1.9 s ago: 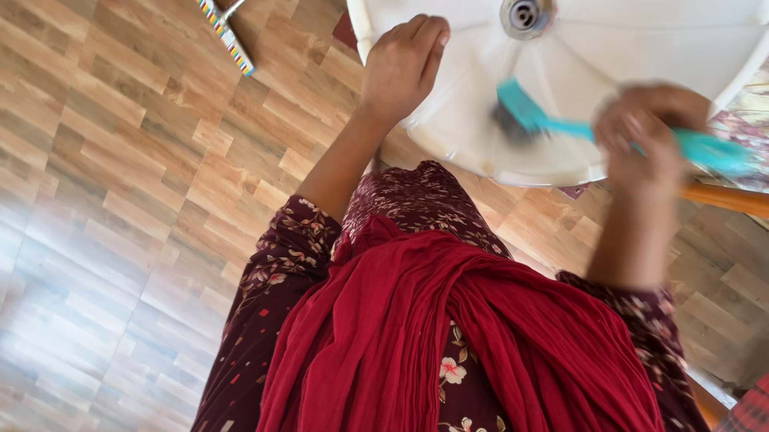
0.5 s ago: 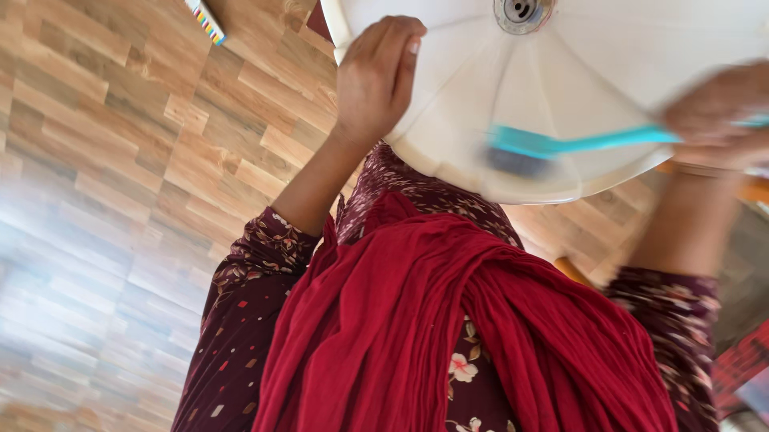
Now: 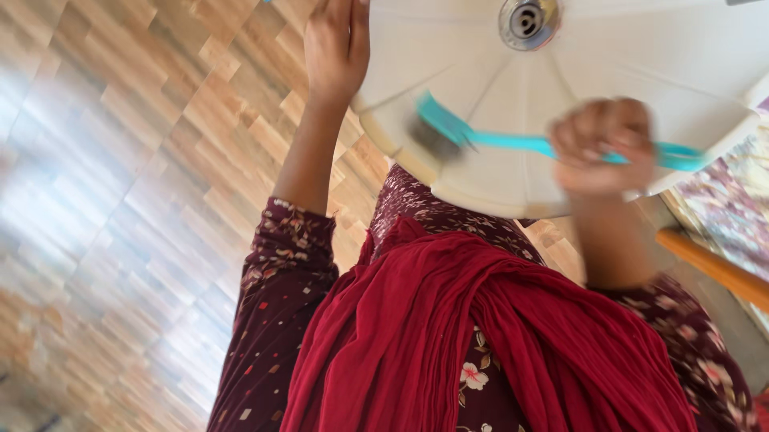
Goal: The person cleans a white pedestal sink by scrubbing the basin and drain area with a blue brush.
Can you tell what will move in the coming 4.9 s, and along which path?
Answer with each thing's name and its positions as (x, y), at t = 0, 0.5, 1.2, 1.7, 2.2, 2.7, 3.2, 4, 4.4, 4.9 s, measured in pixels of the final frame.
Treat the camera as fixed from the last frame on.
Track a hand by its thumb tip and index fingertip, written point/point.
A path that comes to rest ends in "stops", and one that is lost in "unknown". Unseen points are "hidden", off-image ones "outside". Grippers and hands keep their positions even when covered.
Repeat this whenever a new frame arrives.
turquoise scrub brush: (555, 146) (545, 140) (568, 180) (523, 153) (518, 152) (558, 168) (576, 195) (629, 167) (662, 160) (694, 135)
left hand: outside/(359, 10) (343, 35)/(331, 33) (350, 53)/(336, 29) (351, 54)/(343, 30) (354, 60)/(343, 34) (354, 57)/(344, 34) (351, 54)/(344, 32) (339, 57)/(328, 33) (376, 148)/(340, 127) (396, 171)/(370, 147)
right hand: (649, 126)/(625, 151) (640, 117)/(629, 139) (639, 166)/(634, 173) (584, 154)/(584, 163) (539, 172)/(547, 175) (604, 179)/(611, 184) (571, 211)/(584, 216) (686, 190)/(698, 196) (764, 146)/(760, 155) outside

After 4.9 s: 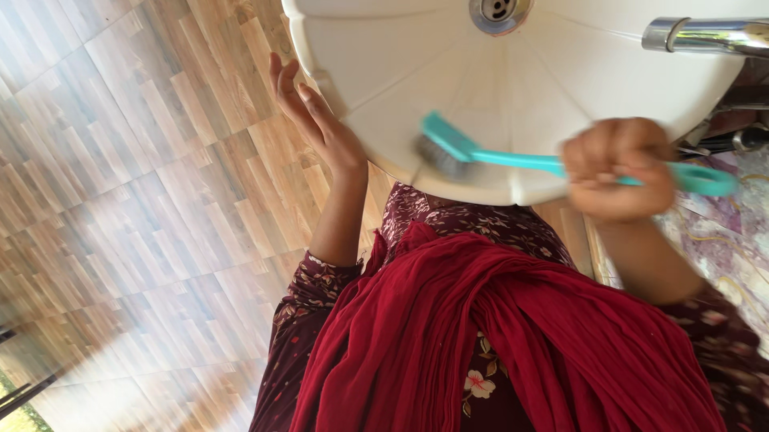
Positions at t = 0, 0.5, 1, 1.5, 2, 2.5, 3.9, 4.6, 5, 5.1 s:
turquoise scrub brush: (570, 167) (615, 161) (594, 158) (522, 130) (507, 107) (565, 128) (558, 163) (549, 173) (532, 158) (493, 131)
left hand: (301, 90)/(292, 60) (308, 83)/(301, 55) (317, 77)/(307, 54) (333, 71)/(313, 54) (337, 71)/(313, 55) (326, 75)/(309, 58) (541, 153)/(544, 132) (531, 159)/(526, 146) (513, 153)/(507, 137) (488, 135)/(484, 115)
right hand: (642, 156)/(638, 176) (632, 169)/(636, 179) (622, 159)/(626, 172) (533, 132)/(545, 144) (508, 125)/(526, 131) (616, 149)/(594, 143) (573, 178)/(602, 171) (601, 184)/(607, 173) (568, 178)/(579, 153) (537, 159)/(545, 135)

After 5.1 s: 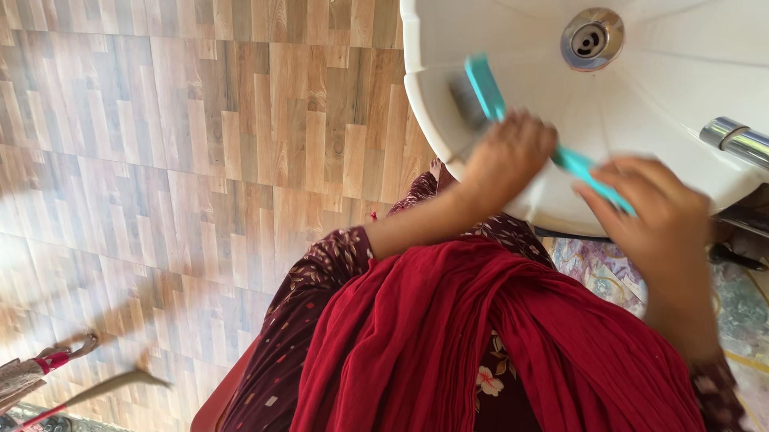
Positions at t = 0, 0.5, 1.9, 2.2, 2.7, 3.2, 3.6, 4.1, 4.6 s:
turquoise scrub brush: (548, 149) (524, 124) (547, 167) (523, 112) (542, 134) (560, 180) (558, 157) (583, 203) (596, 210)
left hand: (535, 151)/(542, 132) (531, 141)/(535, 110) (533, 164)/(544, 137) (521, 122)/(533, 99) (539, 154)/(550, 115) (557, 202)/(575, 165) (561, 191)/(576, 147) (579, 240)/(592, 182) (550, 202)/(607, 180)
right hand: (580, 189)/(600, 171) (583, 169)/(584, 156) (594, 198)/(597, 186) (580, 166)/(581, 155) (613, 181)/(612, 169) (609, 233)/(602, 222) (587, 217)/(584, 209) (616, 252)/(612, 239) (633, 269)/(630, 252)

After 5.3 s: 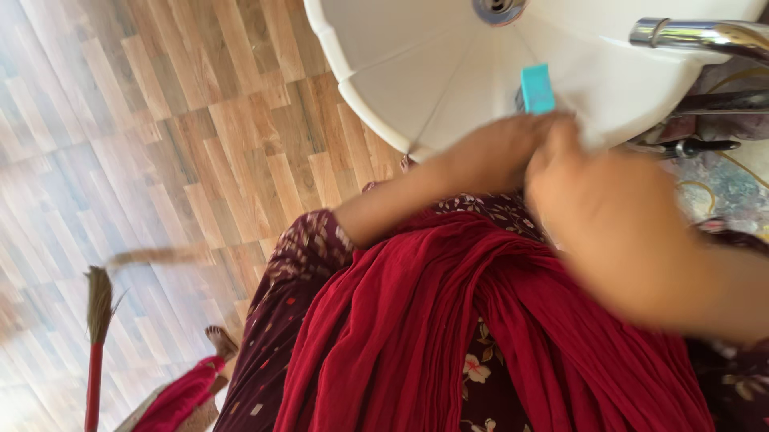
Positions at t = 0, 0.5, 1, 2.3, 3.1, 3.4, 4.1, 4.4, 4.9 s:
turquoise scrub brush: (547, 138) (513, 140) (548, 124) (554, 69) (530, 49) (525, 91) (516, 78) (576, 97) (594, 113)
left hand: (541, 161)/(561, 122) (527, 139)/(525, 136) (555, 140)/(575, 127) (534, 96)/(547, 101) (499, 83)/(521, 73) (511, 109)/(525, 107) (516, 110)/(536, 99) (551, 130)/(562, 115) (569, 138)/(590, 130)
right hand: (571, 179)/(574, 133) (432, 177)/(461, 161) (455, 147)/(463, 135) (489, 119)/(495, 104) (497, 128)/(499, 106) (494, 155)/(496, 135) (480, 140)/(479, 130) (519, 162)/(522, 147) (534, 172)/(535, 153)

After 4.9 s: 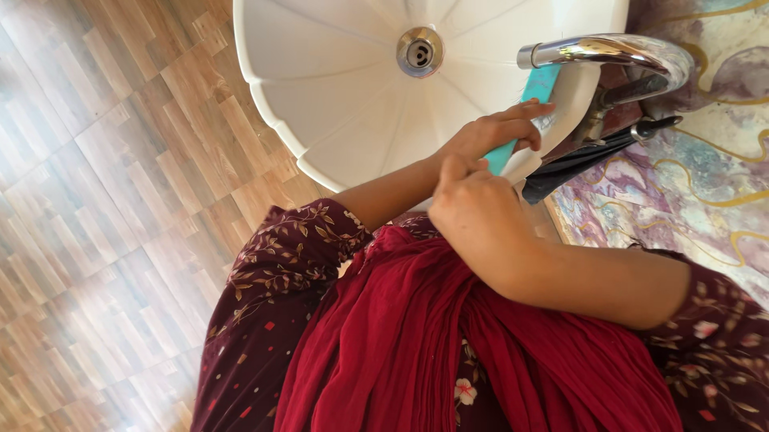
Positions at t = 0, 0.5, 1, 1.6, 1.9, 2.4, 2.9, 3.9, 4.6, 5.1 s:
turquoise scrub brush: (514, 134) (511, 136) (482, 155) (455, 132) (470, 168) (416, 172) (351, 145) (312, 93) (315, 105) (308, 64)
left hand: (506, 159)/(524, 147) (505, 159)/(512, 151) (469, 193)/(494, 164) (474, 156)/(480, 154) (471, 187)/(479, 173) (417, 172)/(416, 165) (369, 141)/(365, 135) (339, 104)/(339, 103) (337, 105)/(336, 100) (338, 79)/(335, 72)
right hand: (472, 198)/(469, 182) (461, 210)/(459, 197) (460, 219)/(458, 214) (443, 199)/(438, 191) (459, 235)/(455, 222) (440, 229)/(436, 215) (374, 191)/(368, 170) (336, 149)/(318, 125) (346, 157)/(331, 132) (331, 127)/(315, 103)

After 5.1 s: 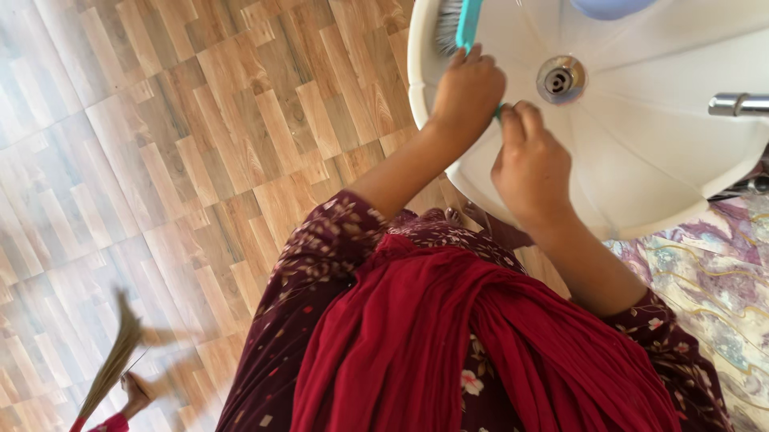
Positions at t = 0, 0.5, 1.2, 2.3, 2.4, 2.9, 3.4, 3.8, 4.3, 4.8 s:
turquoise scrub brush: (481, 72) (477, 55) (453, 86) (498, 13) (494, 23) outside (467, 19) (478, 61) (474, 88) (483, 97)
left hand: (489, 91)/(487, 84) (487, 80)/(484, 76) (463, 96)/(473, 80) (493, 39)/(503, 28) (487, 47)/(495, 38) (470, 31)/(484, 24) (475, 41)/(490, 40) (478, 82)/(487, 80) (475, 107)/(484, 107) (485, 113)/(497, 111)
right hand: (512, 140)/(505, 113) (493, 116)/(487, 88) (464, 128)/(465, 103) (501, 65)/(510, 30) (494, 76)/(503, 39) (439, 28)/outside (435, 45)/(454, 15) (453, 87)/(468, 63) (454, 108)/(468, 88) (457, 127)/(475, 116)

